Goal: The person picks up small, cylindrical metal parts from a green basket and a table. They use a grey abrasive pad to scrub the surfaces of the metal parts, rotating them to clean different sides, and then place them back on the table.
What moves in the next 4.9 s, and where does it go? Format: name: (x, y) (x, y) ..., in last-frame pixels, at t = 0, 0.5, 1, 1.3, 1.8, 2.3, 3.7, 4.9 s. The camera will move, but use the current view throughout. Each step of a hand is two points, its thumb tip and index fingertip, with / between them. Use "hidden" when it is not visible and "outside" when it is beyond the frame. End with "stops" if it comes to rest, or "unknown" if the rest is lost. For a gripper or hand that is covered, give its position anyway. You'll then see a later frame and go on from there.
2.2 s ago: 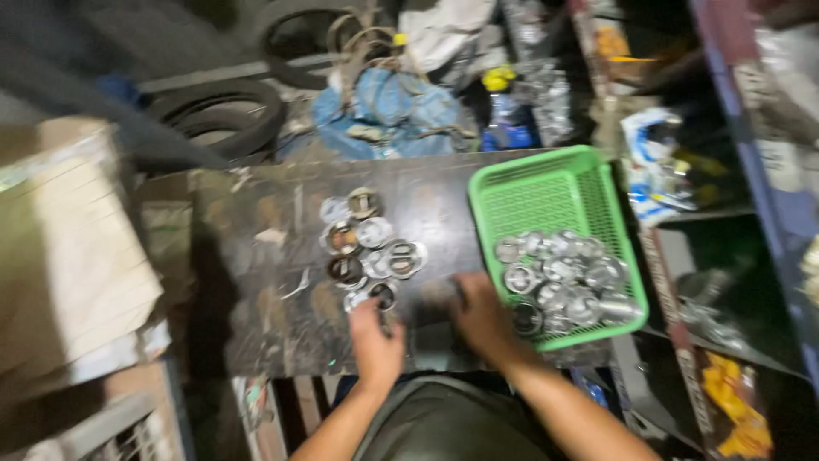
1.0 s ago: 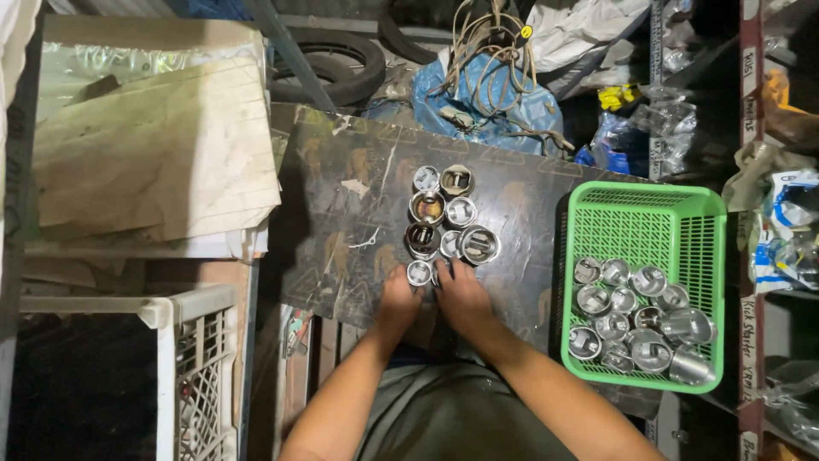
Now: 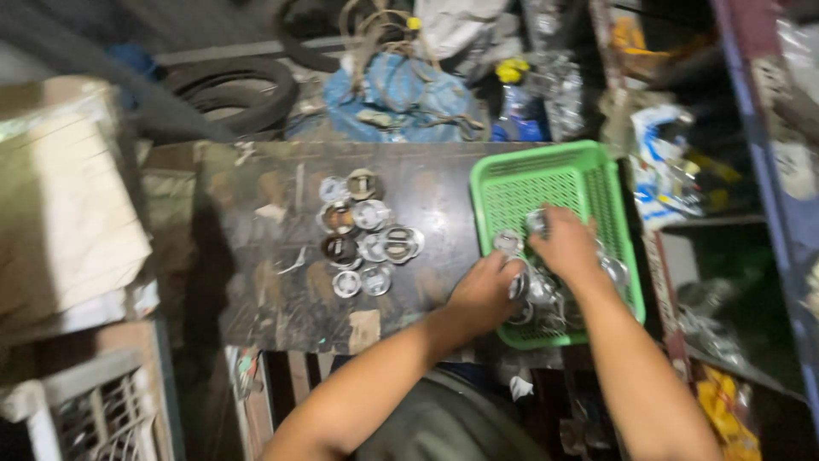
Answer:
small silver piston: (537, 223) (412, 282) (405, 283) (405, 283) (405, 283) (405, 283) hidden hidden
silver piston: (516, 282) (350, 295) (349, 287) stops
left hand: (516, 298)/(520, 268) (357, 312)/(338, 282) (352, 312)/(325, 282) (530, 257)/(526, 228) (535, 251)/(527, 234) (371, 312)/(365, 292) (533, 271)/(532, 262) (384, 282)/(368, 244)
right hand: (533, 239)/(545, 209) (401, 300)/(414, 271) (500, 248)/(512, 235) (555, 246)/(576, 225) (537, 249)/(551, 220) (408, 296)/(412, 267) (551, 260)/(542, 251) (432, 282)/(435, 271)

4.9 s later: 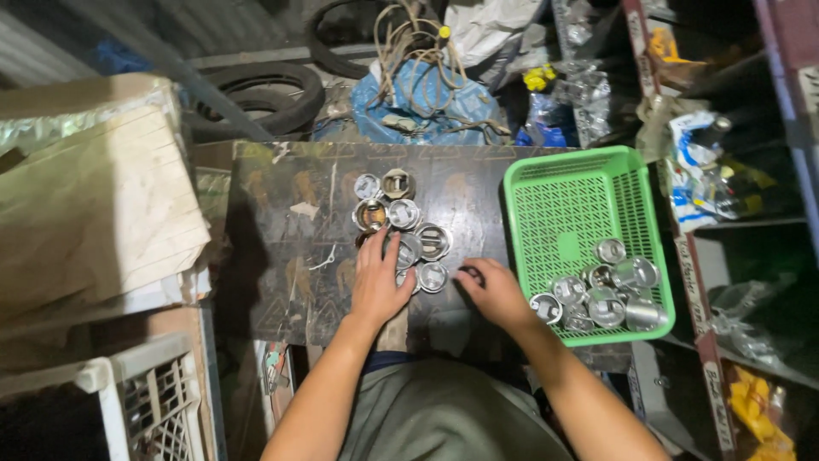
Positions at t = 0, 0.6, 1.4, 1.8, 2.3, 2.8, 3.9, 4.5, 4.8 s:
large silver piston: hidden hidden (553, 281) (372, 317) (374, 311) stops
large silver piston: hidden hidden (604, 296) (421, 359) (408, 319) hidden (399, 328) hidden hidden
dark-stained piston: (599, 277) (599, 277) (599, 277) (599, 277) (599, 277) (599, 277) (483, 302) (430, 322) (410, 323)
left hand: (412, 273)/(397, 235) (589, 308)/(589, 278) (541, 320)/(546, 298) (396, 355)/(376, 326) (402, 346)/(383, 324) (436, 331)/(429, 319) (441, 336)/(438, 337) (379, 340)/(379, 343) (378, 324)/(371, 335)
right hand: (460, 275)/(462, 264) (608, 272)/(653, 260) (611, 295)/(607, 276) (415, 355)/(416, 347) (410, 329)/(414, 315) (529, 296)/(520, 299) (503, 301)/(506, 306) (437, 319)/(447, 324) (418, 317)/(427, 317)

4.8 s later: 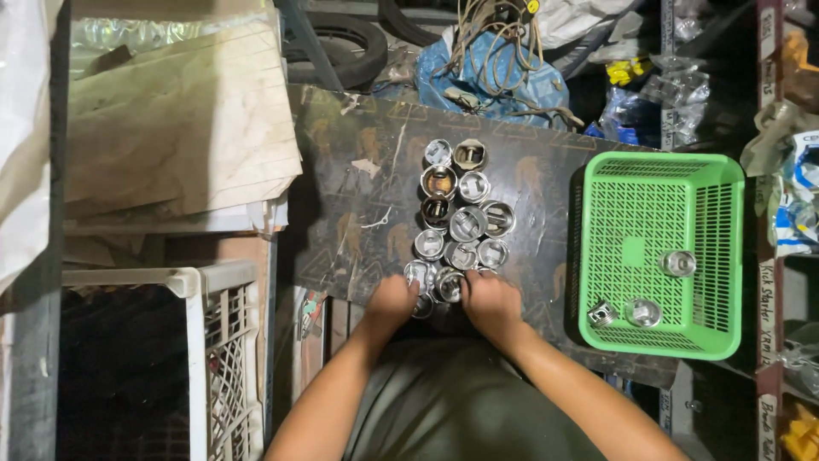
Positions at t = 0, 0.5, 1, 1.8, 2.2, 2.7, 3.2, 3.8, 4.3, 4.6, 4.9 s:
dark-stained piston: (450, 287) (445, 280) (440, 274) (440, 274) hidden hidden hidden hidden hidden hidden hidden
small silver piston: (678, 264) (678, 264) (694, 250) (538, 277) (445, 278) (446, 277) hidden hidden hidden hidden hidden
tiny silver piston: (601, 314) (601, 314) (535, 298) (426, 271) (416, 267) (417, 268) hidden hidden hidden hidden hidden
left hand: (416, 282)/(406, 292) (473, 276)/(452, 279) (612, 310)/(611, 290) (438, 281)/(433, 263) (422, 270)/(417, 260) (428, 270)/(421, 259) (451, 324)/(453, 288) (450, 304)/(448, 281) (447, 274)/(439, 277) (444, 280)/(436, 277) (444, 277)/(432, 273)
right hand: (464, 281)/(472, 284) (505, 280)/(505, 270) (672, 273)/(678, 243) (557, 270)/(552, 262) (459, 278)/(468, 277) (491, 285)/(487, 279) (479, 313)/(493, 285) (476, 280)/(501, 270) (484, 281)/(493, 276) (487, 298)/(490, 306) (448, 297)/(466, 302)

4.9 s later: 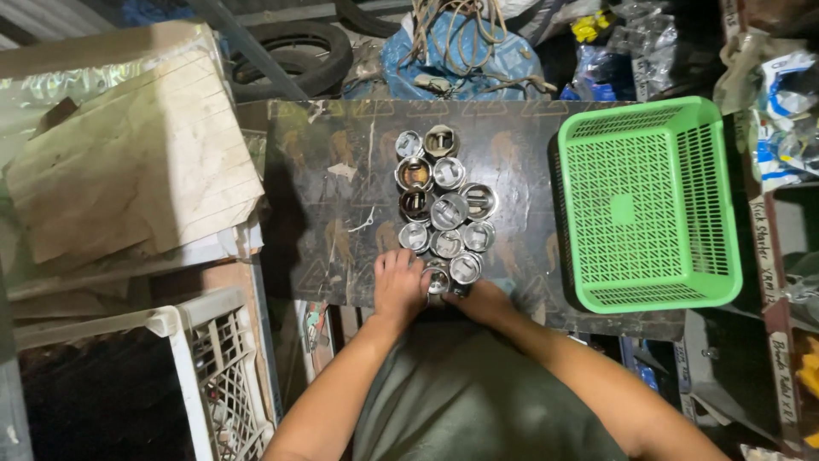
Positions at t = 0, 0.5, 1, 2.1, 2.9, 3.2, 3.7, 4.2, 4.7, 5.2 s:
grey abrasive pad: (503, 289) (503, 289) (503, 289) (514, 230) (568, 181) (489, 198) (461, 216) (509, 223) (512, 244) (529, 283)
shiny silver piston: hidden (465, 296) (463, 269) (459, 223) (474, 194) (474, 198) (474, 206) (473, 214) (488, 235) (503, 258)
left hand: (431, 273)/(419, 271) (441, 287)/(445, 272) (457, 292)/(462, 250) (493, 251)/(473, 209) (504, 198)/(486, 177) (457, 170)/(486, 174) (424, 194)/(456, 183) (461, 197)/(481, 180) (486, 216)/(512, 206) (488, 230)/(513, 238)
right hand: (440, 293)/(461, 294) (478, 306)/(477, 284) (489, 261)/(482, 254) (513, 240)/(514, 212) (595, 179)/(573, 186) (502, 248)/(485, 204) (493, 243)/(475, 200) (535, 254)/(526, 206) (527, 277)/(511, 247) (552, 300)/(526, 275)

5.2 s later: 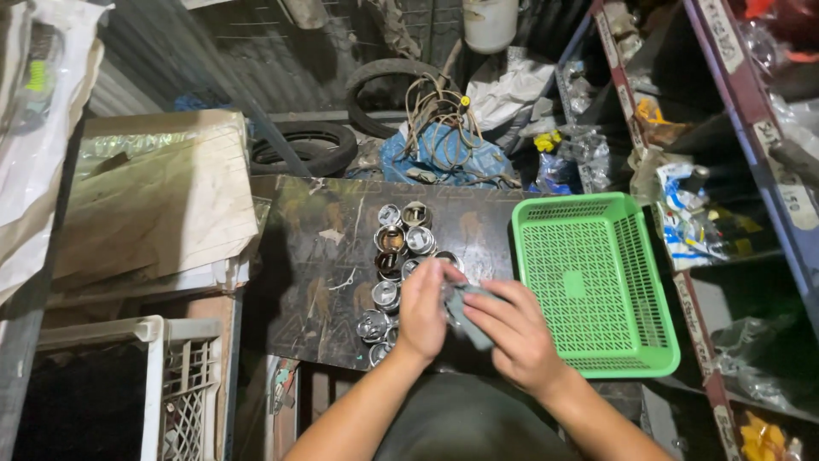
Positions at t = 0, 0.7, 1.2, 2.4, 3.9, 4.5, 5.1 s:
grey abrasive pad: (468, 315) (479, 318) (477, 295) (456, 299) (451, 317) (442, 318) (448, 312)
shiny silver piston: (449, 295) (446, 298) (454, 312) hidden hidden hidden (436, 283)
left hand: (436, 269)/(458, 280) (435, 282)/(452, 270) (479, 351)/(450, 273) (436, 271)/(452, 263) (424, 262)/(444, 277) (411, 257)/(439, 272) (411, 256)/(438, 271)
right hand: (488, 333)/(465, 307) (496, 308)/(475, 301) (493, 323)/(471, 290) (479, 324)/(454, 294) (480, 337)/(449, 303) (469, 343)/(440, 312) (471, 332)/(446, 298)

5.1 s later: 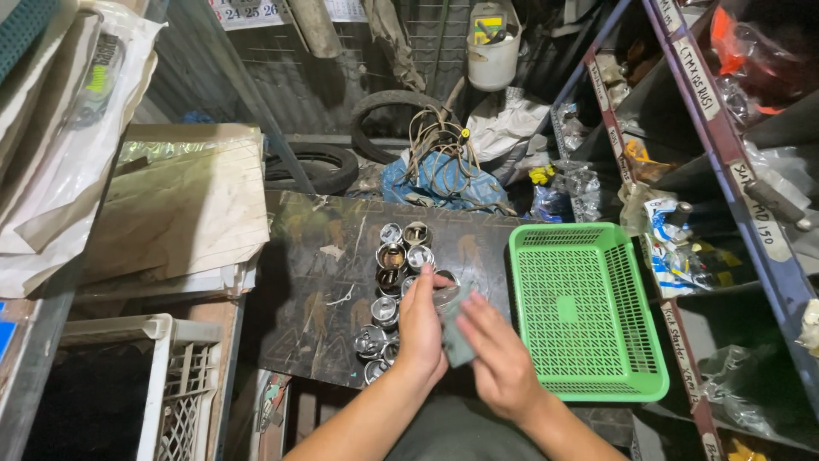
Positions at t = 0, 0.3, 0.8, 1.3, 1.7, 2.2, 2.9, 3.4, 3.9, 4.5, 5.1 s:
grey abrasive pad: (457, 327) (456, 320) (460, 318) (454, 318) (453, 318) (454, 315) (452, 319) (473, 327) (497, 309) (455, 333) (453, 338)
shiny silver piston: (445, 298) (447, 300) (450, 302) hidden hidden hidden hidden (443, 301) (447, 324) (439, 326) (433, 322)
left hand: (422, 271)/(447, 288) (431, 271)/(451, 288) (423, 271)/(453, 289) (433, 273)/(452, 286) (427, 274)/(453, 286) (422, 274)/(443, 290) (435, 274)/(452, 285) (408, 271)/(442, 281) (429, 340)/(445, 273) (457, 370)/(437, 279) (451, 375)/(429, 276)
right hand: (478, 348)/(457, 313) (477, 349)/(457, 305) (474, 347)/(465, 302) (476, 348)/(453, 306) (475, 348)/(454, 307) (477, 338)/(457, 297) (473, 348)/(453, 303) (491, 350)/(483, 298) (523, 316)/(496, 287) (468, 346)/(446, 320) (462, 371)/(444, 341)

